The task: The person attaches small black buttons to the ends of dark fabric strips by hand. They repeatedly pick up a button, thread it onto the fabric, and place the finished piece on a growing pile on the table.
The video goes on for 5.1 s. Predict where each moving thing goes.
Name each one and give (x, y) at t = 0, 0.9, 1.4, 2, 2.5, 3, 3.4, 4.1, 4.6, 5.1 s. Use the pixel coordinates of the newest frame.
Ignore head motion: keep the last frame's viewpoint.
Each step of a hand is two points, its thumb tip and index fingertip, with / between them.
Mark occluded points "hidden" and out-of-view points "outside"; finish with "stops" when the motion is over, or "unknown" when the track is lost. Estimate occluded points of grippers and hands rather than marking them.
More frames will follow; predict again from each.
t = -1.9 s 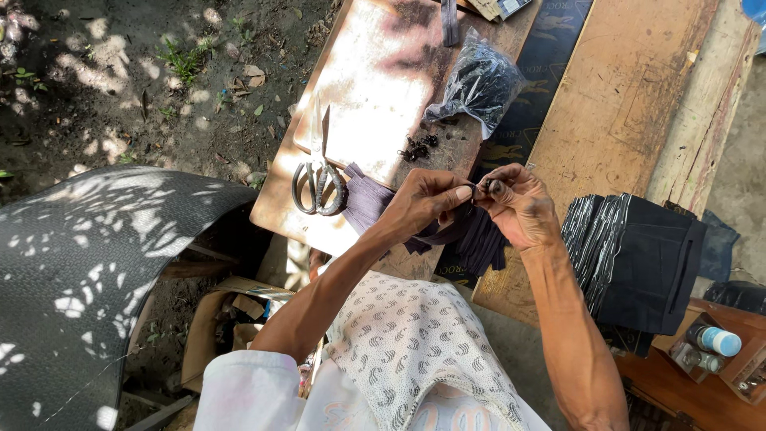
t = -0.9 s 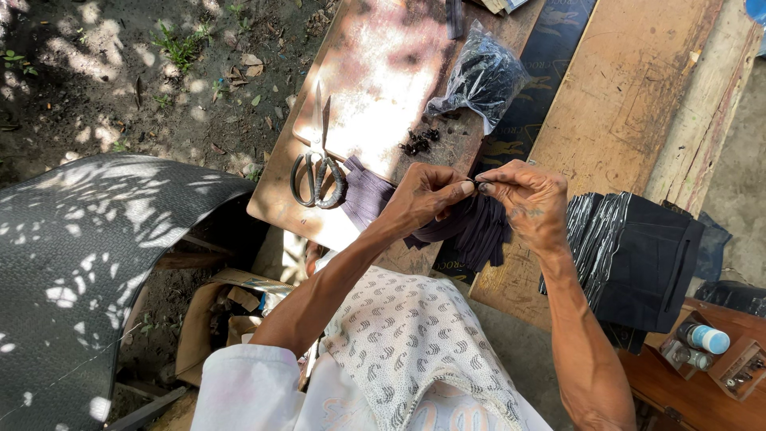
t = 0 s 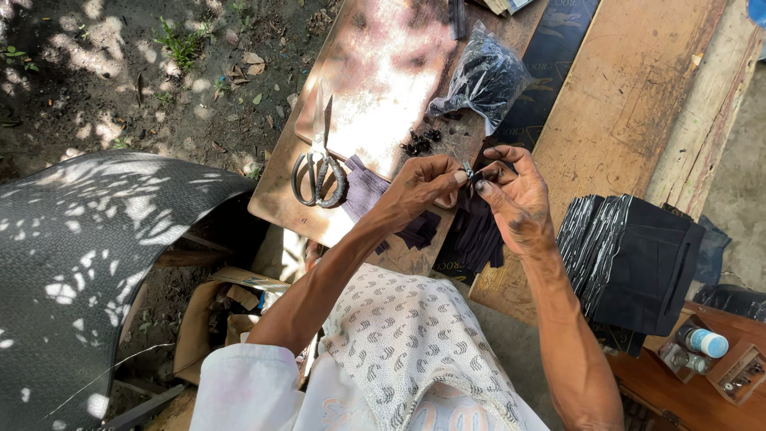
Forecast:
dark purple fabric strip: (461, 195) (464, 201) (465, 202) (466, 202) (466, 202) (471, 203) (473, 205) (483, 205) stops
small black button: (469, 174) (471, 175) (477, 179) (476, 182) (476, 183) (479, 184) stops
left hand: (462, 173)/(454, 190) (468, 187)/(457, 196) (470, 185)/(452, 199) (468, 188)/(472, 192) (467, 188)/(467, 195) (467, 190)/(473, 192) (472, 189)/(474, 192) (479, 187)/(481, 189) (482, 183)/(480, 192) (471, 177)/(479, 186)
right hand: (483, 187)/(496, 154) (485, 197)/(485, 161) (484, 191)/(488, 174) (488, 191)/(491, 176) (486, 191)/(487, 176) (489, 194)/(496, 171) (492, 194)/(496, 180) (497, 189)/(505, 172) (491, 194)/(497, 186) (494, 185)/(516, 167)

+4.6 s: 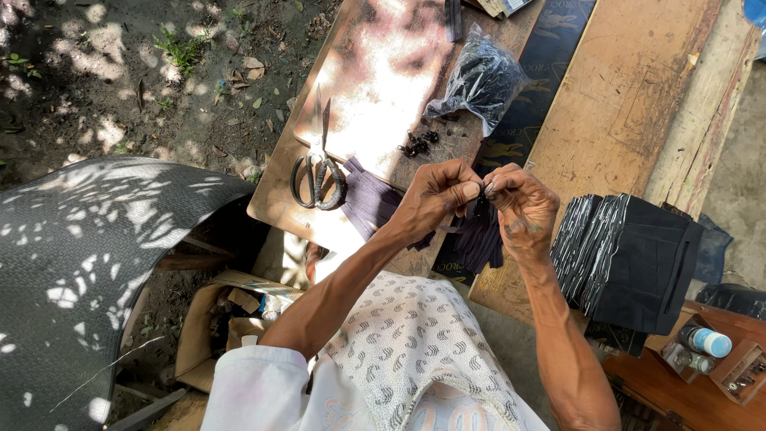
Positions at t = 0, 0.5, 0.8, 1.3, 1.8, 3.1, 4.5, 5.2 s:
dark purple fabric strip: (478, 208) (477, 204) (477, 189) (467, 193) (473, 196) (462, 196) (461, 208) (459, 213)
left hand: (478, 185)/(476, 194) (468, 179)/(475, 188) (476, 165)/(459, 180) (469, 163)/(447, 179) (472, 165)/(465, 180) (436, 133)/(462, 176) (474, 199)/(478, 194) (474, 191)/(475, 198)
right hand: (487, 196)/(494, 188) (491, 187)/(512, 169) (478, 190)/(491, 182) (479, 192)/(474, 180) (492, 174)/(488, 177) (478, 187)/(478, 181) (497, 185)/(499, 173) (486, 189)/(486, 178)

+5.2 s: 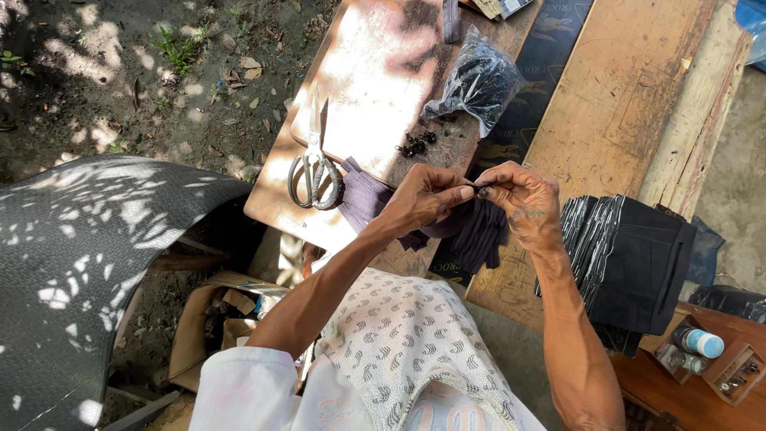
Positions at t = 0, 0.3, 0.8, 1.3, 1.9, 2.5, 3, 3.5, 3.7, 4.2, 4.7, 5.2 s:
dark purple fabric strip: (457, 214) (460, 214) (460, 198) (463, 203) (463, 204) (463, 207) (463, 207) (463, 207) (463, 208) (465, 206) stops
small black button: (478, 189) (478, 187) (469, 176) (470, 179) (476, 183) stops
left hand: (472, 192)/(473, 199) (473, 189)/(472, 197) (462, 179)/(447, 194) (464, 187)/(448, 197) (469, 187)/(468, 195) (469, 187)/(463, 198) (470, 188)/(471, 193) (469, 190)/(474, 191) (468, 190)/(474, 189) (470, 189)/(467, 197) (471, 187)/(463, 196) (470, 186)/(469, 192)
right hand: (484, 190)/(484, 179) (483, 190)/(484, 176) (479, 187)/(484, 161) (481, 200)/(494, 162) (485, 198)/(492, 176) (485, 195)/(489, 178) (485, 194)/(488, 179) (485, 195)/(488, 178) (486, 196)/(488, 179) (486, 198)/(487, 180) (487, 198)/(488, 178) (490, 195)/(493, 176)

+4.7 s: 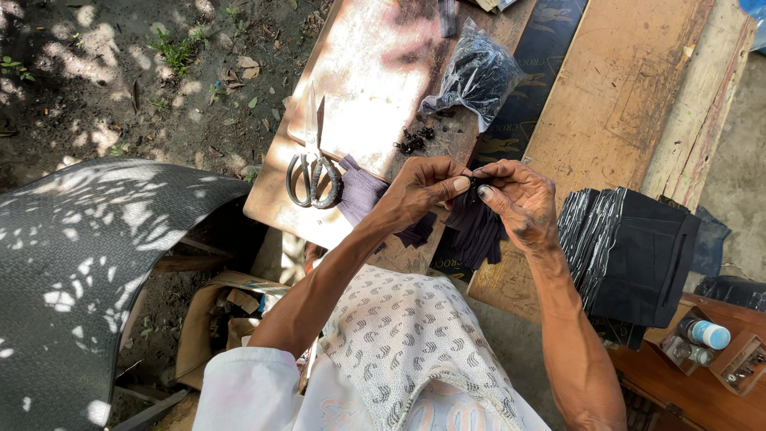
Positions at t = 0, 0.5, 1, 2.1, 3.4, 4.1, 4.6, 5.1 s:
right hand: (485, 193)/(486, 172) (488, 190)/(491, 171) (488, 191)/(489, 170) (486, 191)/(491, 167) (484, 190)/(486, 174) (480, 190)/(485, 180) (479, 195)/(485, 187) (477, 192)/(476, 186)

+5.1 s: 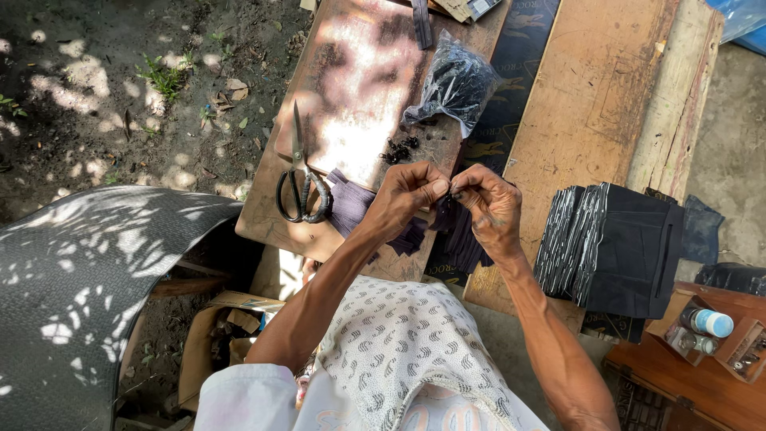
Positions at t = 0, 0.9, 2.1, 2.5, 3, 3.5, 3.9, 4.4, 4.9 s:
dark purple fabric strip: (446, 210) (442, 187) (448, 201) (459, 200) hidden hidden hidden hidden hidden
dark purple fabric strip: hidden hidden hidden hidden (409, 218) (445, 185) (450, 193) (447, 194) (448, 199)
left hand: (446, 183)/(440, 194) (434, 162)/(430, 178) (444, 165)/(433, 184) (429, 165)/(435, 167) (419, 168)/(421, 165) (440, 199)/(448, 185) (443, 195)/(447, 208) (444, 189)/(440, 171) (449, 187)/(451, 179)
right hand: (458, 194)/(456, 188) (440, 194)/(454, 184) (455, 185)/(453, 190) (457, 212)/(477, 184) (427, 228)/(428, 222) (453, 188)/(458, 171) (481, 189)/(470, 164) (459, 190)/(464, 175) (461, 184)/(461, 182)

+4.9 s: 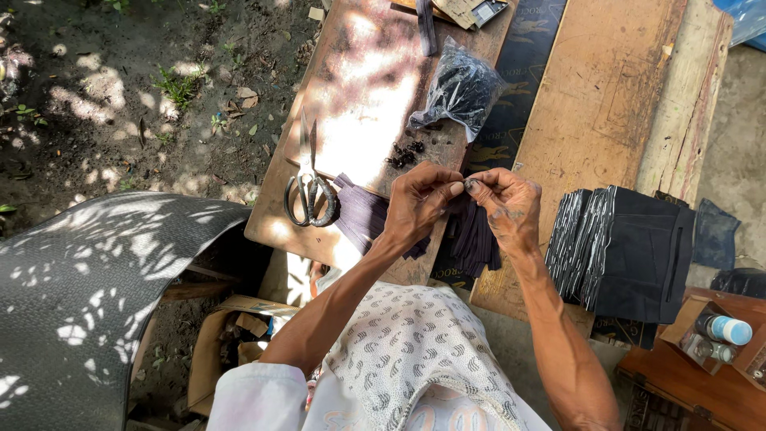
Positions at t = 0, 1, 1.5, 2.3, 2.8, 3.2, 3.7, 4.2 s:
dark purple fabric strip: (457, 200) (414, 214) (408, 196) (434, 195) (445, 212) (448, 212) (451, 199) (458, 202)
small black button: hidden hidden (427, 132) (454, 166) (459, 185) (460, 187) (457, 176) (459, 176)
left hand: (458, 188)/(460, 180) (421, 204)/(412, 212) (410, 185)/(411, 194) (438, 179)/(436, 185) (453, 187)/(450, 202) (456, 189)/(455, 200) (451, 176)/(448, 192) (457, 185)/(444, 199)
right hand: (470, 185)/(470, 183) (445, 175)/(443, 173) (432, 136)/(435, 133) (464, 162)/(463, 156) (471, 184)/(468, 172) (468, 190)/(466, 180) (469, 185)/(469, 164) (476, 196)/(487, 161)

